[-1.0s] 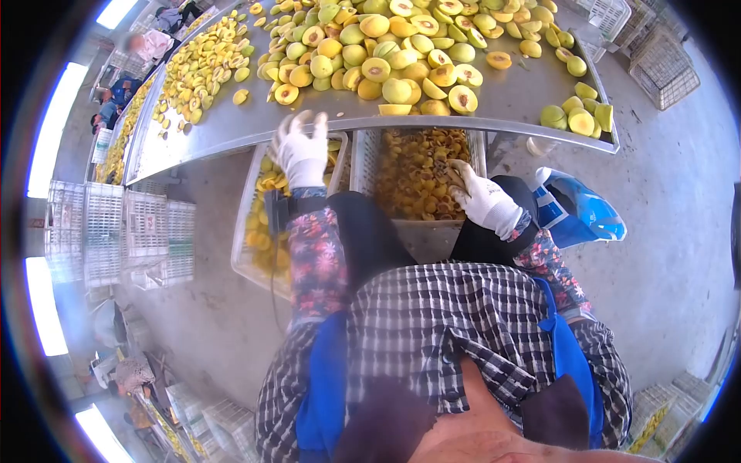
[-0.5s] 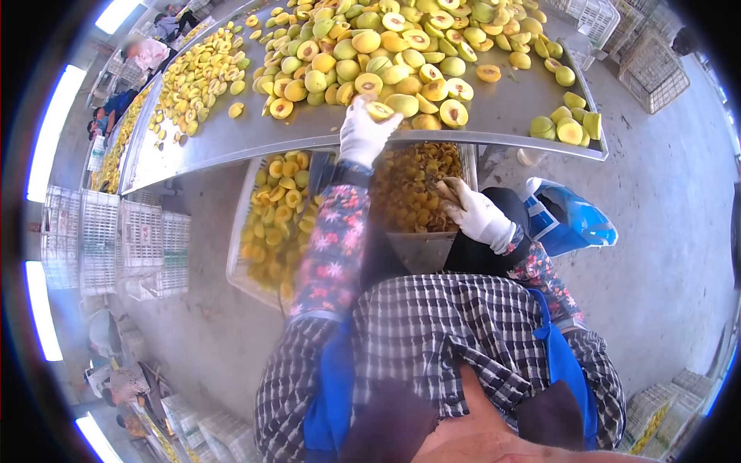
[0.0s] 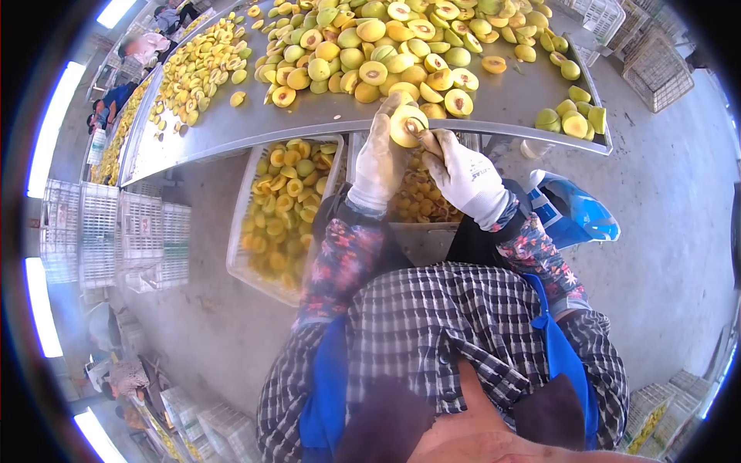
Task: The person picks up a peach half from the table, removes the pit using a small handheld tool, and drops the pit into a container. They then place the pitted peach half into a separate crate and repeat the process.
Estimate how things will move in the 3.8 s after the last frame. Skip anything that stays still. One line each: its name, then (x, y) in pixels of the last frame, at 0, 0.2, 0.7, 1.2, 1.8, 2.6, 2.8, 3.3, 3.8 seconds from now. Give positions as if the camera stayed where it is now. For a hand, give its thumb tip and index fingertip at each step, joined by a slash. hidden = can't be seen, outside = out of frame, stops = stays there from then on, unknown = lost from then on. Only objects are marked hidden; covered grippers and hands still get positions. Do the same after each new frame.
yellow peach half: (408, 125) (414, 128) (414, 153) (417, 151) (424, 153) (429, 159) (425, 153) hidden hidden
small pitting tool: (426, 139) (428, 143) (438, 158) (437, 161) (431, 171) (427, 174) (425, 172) (440, 189) (438, 181)
peach pit: (411, 125) (417, 129) (417, 154) (421, 151) hidden hidden (421, 159) (426, 179) hidden
left hand: (380, 115)/(399, 98) (393, 120)/(405, 100) (398, 125)/(425, 131) (392, 120)/(423, 128) (415, 124)/(430, 134) (422, 130)/(436, 144) (407, 125)/(425, 133) (302, 137)/(284, 137) (411, 101)/(392, 83)
right hand: (432, 159)/(436, 133) (430, 164)/(437, 145) (450, 175)/(448, 156) (440, 179)/(446, 164) (436, 185)/(428, 169) (434, 177)/(419, 182) (435, 174)/(425, 193) (447, 204)/(444, 179) (451, 201)/(439, 176)

